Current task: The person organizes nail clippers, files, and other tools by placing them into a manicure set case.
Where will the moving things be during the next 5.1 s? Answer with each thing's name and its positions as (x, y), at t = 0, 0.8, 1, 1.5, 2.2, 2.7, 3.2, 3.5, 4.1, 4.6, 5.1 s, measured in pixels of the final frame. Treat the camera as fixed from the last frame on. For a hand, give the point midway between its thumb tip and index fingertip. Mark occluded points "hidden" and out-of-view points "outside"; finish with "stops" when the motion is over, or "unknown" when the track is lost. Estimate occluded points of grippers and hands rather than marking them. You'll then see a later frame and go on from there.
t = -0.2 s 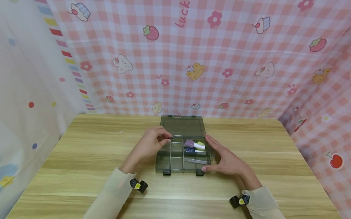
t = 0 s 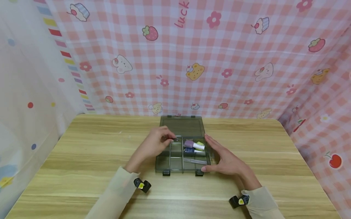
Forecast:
silver nail clipper: (175, 140) (177, 148) stops
left hand: (174, 139) (173, 137) (170, 133) (158, 127) (138, 121) (129, 122) (122, 127) (122, 130) (121, 131) (121, 132) (123, 130)

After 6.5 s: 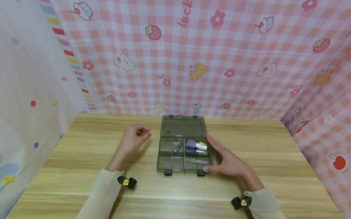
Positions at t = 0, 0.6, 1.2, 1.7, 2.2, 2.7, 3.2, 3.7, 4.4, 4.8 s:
clear false nail tip: (151, 132) (166, 137) (176, 147) (180, 154) (180, 167) stops
left hand: (152, 132) (163, 138) (174, 147) (178, 151) (175, 136) (164, 127) (152, 123) (141, 120) (129, 122) (128, 130)

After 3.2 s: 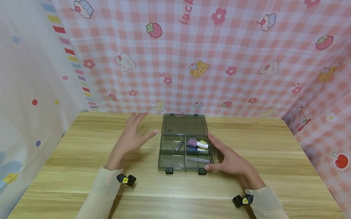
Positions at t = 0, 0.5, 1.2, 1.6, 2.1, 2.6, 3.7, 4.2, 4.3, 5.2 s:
clear false nail tip: hidden hidden hidden hidden hidden (127, 138) (130, 134) (135, 132) (136, 132) (151, 134)
left hand: (153, 122) (142, 119) (130, 121) (129, 128) (128, 135) (128, 136) (130, 133) (136, 133) (137, 132) (151, 133)

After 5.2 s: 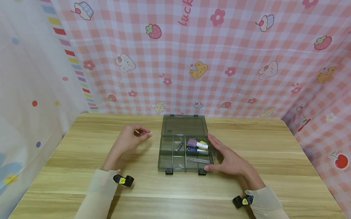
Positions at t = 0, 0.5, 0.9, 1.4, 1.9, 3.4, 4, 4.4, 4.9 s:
clear false nail tip: (151, 134) (162, 139) (169, 142) (177, 147) (181, 164) stops
left hand: (151, 134) (161, 138) (169, 142) (175, 146) (173, 140) (138, 120) (135, 127) (134, 133) (133, 135)

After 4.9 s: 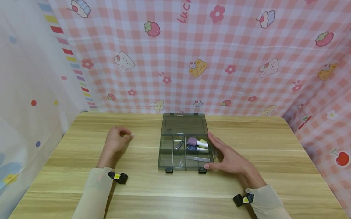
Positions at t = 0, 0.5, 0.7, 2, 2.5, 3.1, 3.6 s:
clear false nail tip: (133, 134) (134, 135) (135, 135) (161, 135) (170, 143) (178, 150) hidden
left hand: (133, 134) (134, 134) (135, 134) (158, 136) (169, 143) (175, 150) (175, 146)

